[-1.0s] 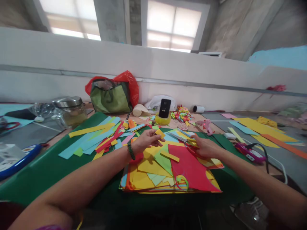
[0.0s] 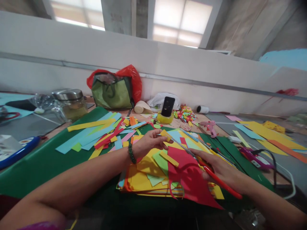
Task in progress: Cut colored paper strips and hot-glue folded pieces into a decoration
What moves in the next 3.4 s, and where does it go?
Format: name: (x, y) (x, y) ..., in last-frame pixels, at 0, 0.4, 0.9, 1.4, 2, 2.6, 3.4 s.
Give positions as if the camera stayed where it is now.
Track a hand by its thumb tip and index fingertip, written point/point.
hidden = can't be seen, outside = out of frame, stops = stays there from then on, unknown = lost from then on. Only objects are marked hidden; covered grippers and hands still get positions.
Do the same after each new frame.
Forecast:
scissors with red and yellow handles: (204, 165) (200, 164) (198, 164) (198, 161) (195, 153) (197, 160) hidden
small folded yellow paper piece: (166, 135) (166, 137) (167, 138) (166, 139) (162, 132) (159, 120) hidden
left hand: (172, 138)/(165, 138) (173, 139)/(167, 140) (173, 141)/(169, 141) (173, 141)/(167, 142) (169, 135)/(163, 137) (160, 119)/(157, 124) (154, 136)/(151, 137)
right hand: (196, 174)/(186, 150) (193, 173)/(184, 151) (192, 174)/(180, 153) (191, 163)/(185, 151) (191, 148)/(188, 143) (162, 128)/(160, 121) (157, 136)/(157, 128)

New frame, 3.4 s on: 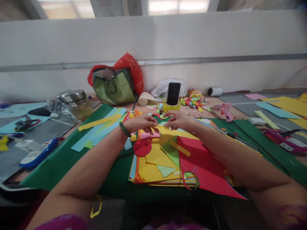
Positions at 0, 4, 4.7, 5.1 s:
left hand: (160, 128)/(158, 128) (124, 125)/(121, 124) (128, 122)/(126, 121) (122, 122)/(122, 121)

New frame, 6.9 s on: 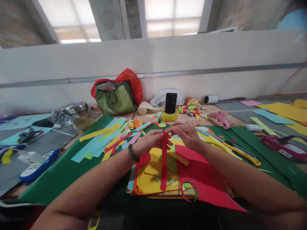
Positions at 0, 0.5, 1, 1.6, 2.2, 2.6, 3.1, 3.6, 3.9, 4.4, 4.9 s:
red paper strip: (165, 158) (161, 156) (161, 158) (158, 154) (157, 154) (156, 152) (157, 152) (157, 151) (157, 151) stops
right hand: (169, 129)/(167, 136) (170, 121)/(170, 128) (165, 131)/(166, 127) (165, 130)/(167, 129) (165, 131)/(167, 128) (165, 131)/(168, 127) (165, 130)/(168, 127) (165, 129)/(168, 127) (166, 129)/(168, 127) (166, 132)/(168, 126) (166, 128)/(169, 124)

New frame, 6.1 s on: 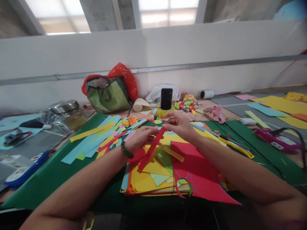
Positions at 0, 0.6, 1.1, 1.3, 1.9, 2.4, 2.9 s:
red paper strip: (152, 149) (150, 149) (148, 146) (148, 146) (152, 137) (157, 137) (175, 140)
left hand: (162, 127)/(161, 134) (165, 133)/(161, 135) (165, 130)/(160, 134) (165, 130)/(161, 134) (158, 124)/(157, 126) (152, 120)/(153, 121) (161, 138)/(160, 135)
right hand: (162, 126)/(163, 118) (161, 128)/(163, 119) (161, 127)/(164, 117) (162, 126)/(165, 117) (157, 124)/(160, 112) (151, 122)/(154, 111) (164, 137)/(154, 129)

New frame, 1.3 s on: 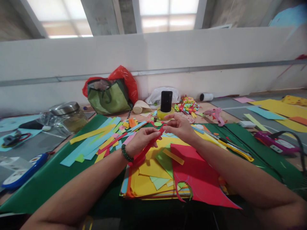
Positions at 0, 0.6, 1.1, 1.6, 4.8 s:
scissors with red and yellow handles: hidden (201, 151) (201, 151) (201, 151) (203, 164)
red paper strip: (148, 148) (151, 141) (155, 141) (173, 145) hidden
left hand: (165, 133)/(161, 137) (158, 127)/(157, 129) (153, 122)/(153, 123) (162, 141)/(161, 138) (165, 134)/(161, 135)
right hand: (162, 129)/(165, 120) (158, 127)/(160, 114) (151, 124)/(154, 113) (164, 140)/(154, 132) (209, 177)/(188, 158)

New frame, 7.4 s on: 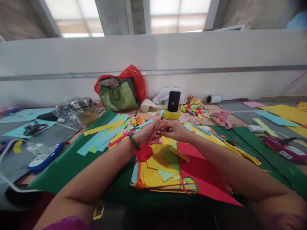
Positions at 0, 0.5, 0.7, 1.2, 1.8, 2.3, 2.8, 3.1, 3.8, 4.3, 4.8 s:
red paper strip: hidden hidden hidden (167, 128) (166, 124) (167, 122) (178, 127) (171, 124) (178, 131) (175, 132) (175, 132)
left hand: (166, 118)/(166, 126) (162, 125)/(161, 125) (164, 127)/(161, 128) (154, 129)/(154, 129) (163, 126)/(161, 127) (164, 121)/(161, 119) (175, 130)/(167, 130) (170, 131)/(170, 125) (177, 135)/(172, 135) (170, 124)/(170, 135) (175, 135)/(169, 134)
right hand: (160, 133)/(158, 133) (161, 128)/(158, 129) (157, 128)/(159, 131) (165, 129)/(170, 129) (165, 134)/(166, 128) (170, 125)/(174, 121) (182, 122)/(184, 123) (168, 131)/(166, 132) (173, 126)/(175, 120) stops

